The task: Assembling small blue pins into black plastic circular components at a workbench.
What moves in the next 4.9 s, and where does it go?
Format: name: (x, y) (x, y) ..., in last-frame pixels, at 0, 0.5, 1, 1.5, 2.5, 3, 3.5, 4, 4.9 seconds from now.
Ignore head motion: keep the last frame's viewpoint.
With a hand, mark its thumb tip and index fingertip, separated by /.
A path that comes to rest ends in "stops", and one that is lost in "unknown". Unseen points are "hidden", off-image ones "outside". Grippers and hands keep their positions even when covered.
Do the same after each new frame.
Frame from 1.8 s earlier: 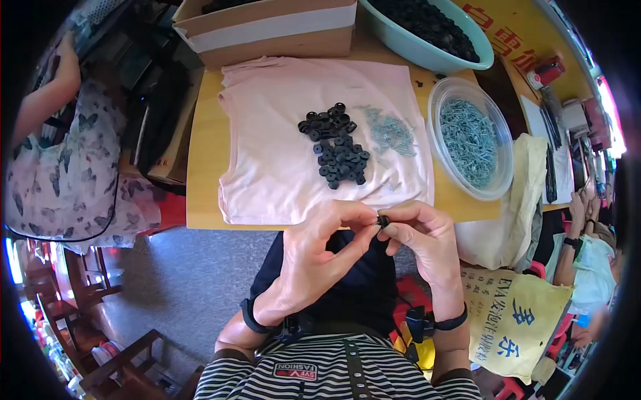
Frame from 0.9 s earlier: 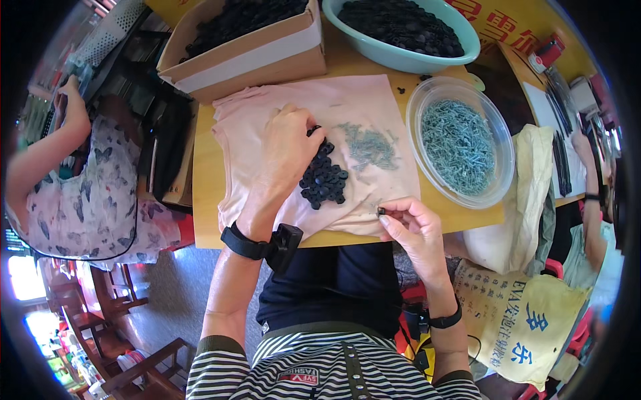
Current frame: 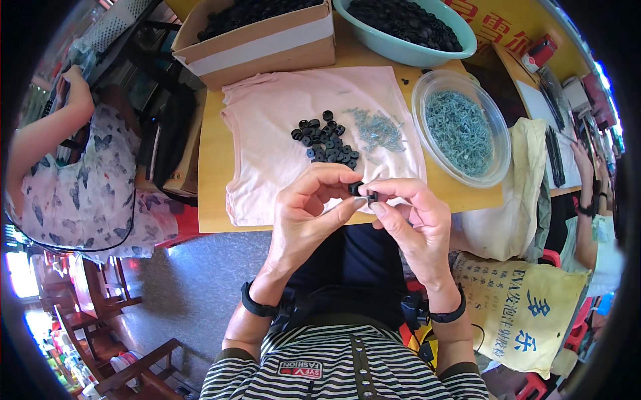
black plastic disc base: (373, 197) (375, 202) (384, 187) (399, 180) (377, 200) (377, 203) (379, 200) (380, 202) (381, 207)
black plastic round cap: (356, 188) (352, 205) (353, 195) (357, 194) (367, 203) (371, 205) (374, 203) (375, 205) (378, 211)
small blue pin: (365, 198) (366, 205) (378, 189) (397, 183) hidden hidden hidden hidden hidden
left hand: (356, 205)/(355, 175) (345, 218)/(350, 192) (348, 206)/(345, 179) (350, 204)/(348, 185) (361, 216)/(359, 193) (363, 221)/(364, 203) (368, 219)/(365, 202) (369, 222)/(366, 204) (373, 226)/(367, 213)
right hand: (379, 210)/(374, 189) (385, 213)/(378, 192) (394, 195)/(382, 179) (408, 187)/(392, 171) (384, 212)/(385, 191) (389, 210)/(384, 192) (384, 206)/(382, 190) (386, 213)/(386, 192) (382, 218)/(384, 197)

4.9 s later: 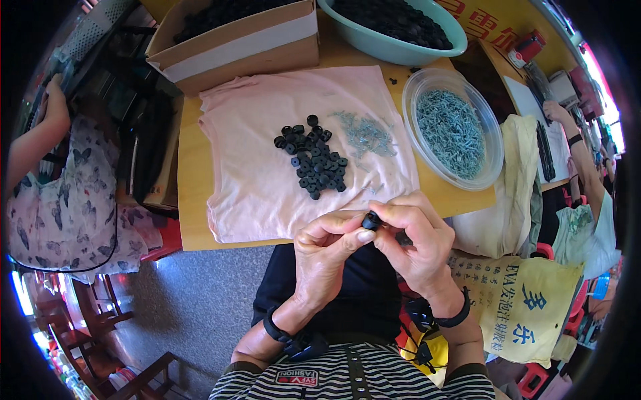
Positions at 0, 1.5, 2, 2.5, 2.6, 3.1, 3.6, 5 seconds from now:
black plastic disc base: hidden hidden hidden (342, 161) (344, 161) (384, 195) (392, 197) (374, 232)
small blue pin: hidden hidden hidden hidden hidden hidden (367, 188) (365, 230)
left hand: (365, 238)/(359, 225) (285, 182)/(287, 171) (289, 185)/(289, 173) (306, 184)/(304, 172) (324, 189)/(326, 177) (363, 199)/(368, 188) (362, 198)/(362, 192) (357, 238)/(355, 226)
right hand: (374, 229)/(377, 208) (420, 25)/(426, 20) (355, 168)/(355, 159) (353, 169)/(351, 156) (356, 171)/(357, 158) (401, 202)/(401, 189) (392, 209)/(396, 196) (383, 240)/(380, 222)

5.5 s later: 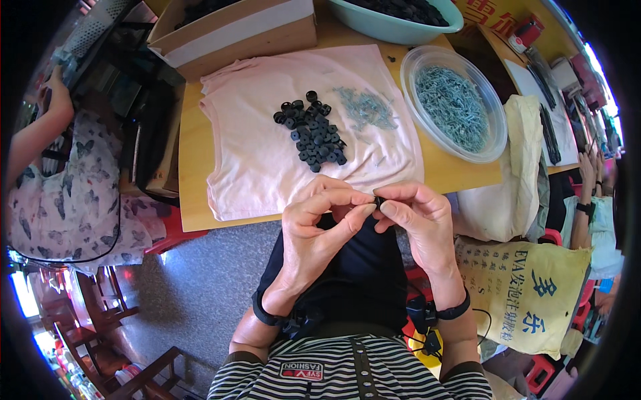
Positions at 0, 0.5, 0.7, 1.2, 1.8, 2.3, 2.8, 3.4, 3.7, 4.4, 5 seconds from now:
black plastic disc base: (379, 202) (388, 164) (394, 166) (390, 169) (393, 172) (389, 197) (376, 201) (376, 193) (374, 191) (374, 188) (356, 158)
small blue pin: (374, 202) (379, 167) (384, 168) (381, 172) (383, 174) (378, 200) (367, 200) hidden hidden hidden hidden
black plastic round cap: hidden hidden hidden (327, 116) (354, 180) (358, 200) (358, 200) (369, 194) (368, 192) (370, 191) (354, 162)
left hand: (367, 212)/(365, 197) (325, 119)/(321, 107) (323, 117)/(318, 108) (327, 122)/(325, 109) (351, 194)/(346, 165) (347, 213)/(348, 185) (349, 215)/(347, 184) (362, 211)/(358, 186) (363, 208)/(358, 184) (366, 205)/(361, 188) (350, 180)/(345, 165)
right hand: (387, 210)/(379, 192) (394, 176)/(390, 159) (399, 177)/(394, 162) (396, 182)/(390, 164) (405, 180)/(393, 162) (396, 207)/(390, 180) (379, 215)/(387, 189) (389, 204)/(386, 181) (383, 205)/(381, 177) (374, 198)/(377, 174) (367, 162)/(363, 140)

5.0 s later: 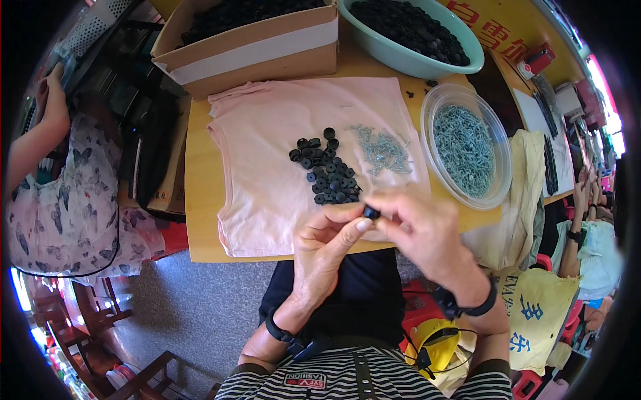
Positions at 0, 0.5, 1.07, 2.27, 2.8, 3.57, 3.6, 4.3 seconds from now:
black plastic disc base: hidden hidden (355, 166) (408, 221) (385, 232) (385, 219) (385, 220) (398, 220)
small blue pin: hidden hidden hidden (394, 225) (381, 236) (377, 222) (377, 222) (387, 220)
left hand: (363, 227)/(359, 212) (298, 199)/(296, 187) (299, 194)/(299, 184) (381, 234)/(378, 230) (370, 243)/(371, 236) (324, 158)/(314, 148) (324, 157)/(314, 147) (362, 232)/(364, 205)
right hand: (382, 213)/(381, 193) (391, 98)/(393, 84) (367, 173)/(371, 168) (418, 226)/(407, 213) (395, 239)/(388, 224) (391, 228)/(388, 217) (390, 229)/(388, 217) (405, 231)/(401, 211)

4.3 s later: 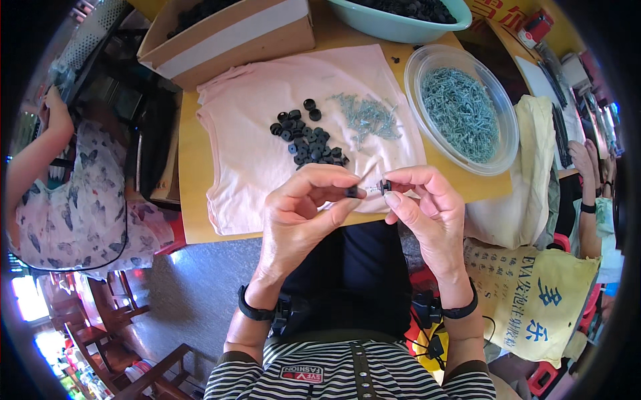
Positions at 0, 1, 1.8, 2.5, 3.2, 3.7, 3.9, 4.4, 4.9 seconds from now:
black plastic disc base: (386, 187) (385, 210) (406, 203) (363, 218) (366, 218) (370, 212) (370, 215) (371, 210) (399, 54)
small blue pin: (374, 188) (375, 213) (404, 208) (356, 218) hidden hidden hidden hidden hidden
black plastic round cap: (354, 191) (356, 218) (358, 217) (349, 218) (359, 219) (364, 216) (364, 218) (367, 212) (396, 56)
left hand: (348, 202)/(347, 172) (354, 233)/(341, 200) (352, 228)/(346, 206) (342, 231)/(338, 204) (355, 233)/(353, 213) (358, 232)/(355, 212) (360, 232)/(355, 213) (364, 228)/(359, 211) (305, 180)/(307, 169)
right hand: (394, 199)/(390, 178) (393, 220)/(387, 196) (417, 209)/(400, 192) (372, 228)/(373, 207) (380, 226)/(373, 208) (377, 219)/(374, 203) (376, 229)/(374, 204) (374, 221)/(376, 200) (399, 69)/(404, 52)

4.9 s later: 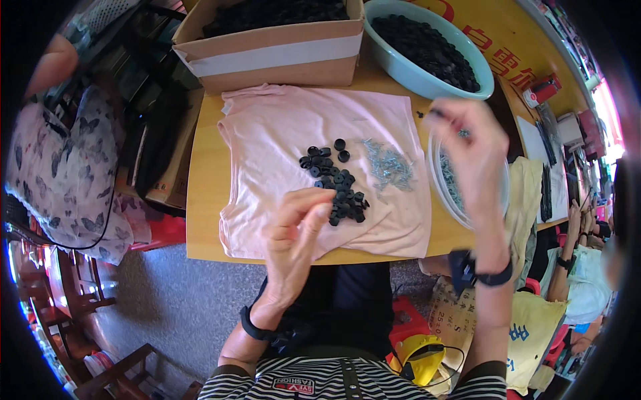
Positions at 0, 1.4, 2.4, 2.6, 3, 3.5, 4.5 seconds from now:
black plastic disc base: hidden hidden (399, 216) (399, 215) (400, 214) (422, 217) (385, 277)
small blue pin: hidden hidden hidden hidden hidden (395, 207) (380, 278)
left hand: (329, 211)/(332, 200) (325, 192)/(327, 180) (376, 197)/(376, 192) (377, 196)/(376, 191) (377, 191)/(374, 187) (388, 217)/(384, 210) (366, 292)/(370, 285)
right hand: (434, 126)/(442, 112) (373, 174)/(375, 168) (404, 225)/(411, 219) (402, 226)/(409, 217) (403, 224)/(405, 214) (431, 225)/(422, 212) (392, 285)/(388, 270)

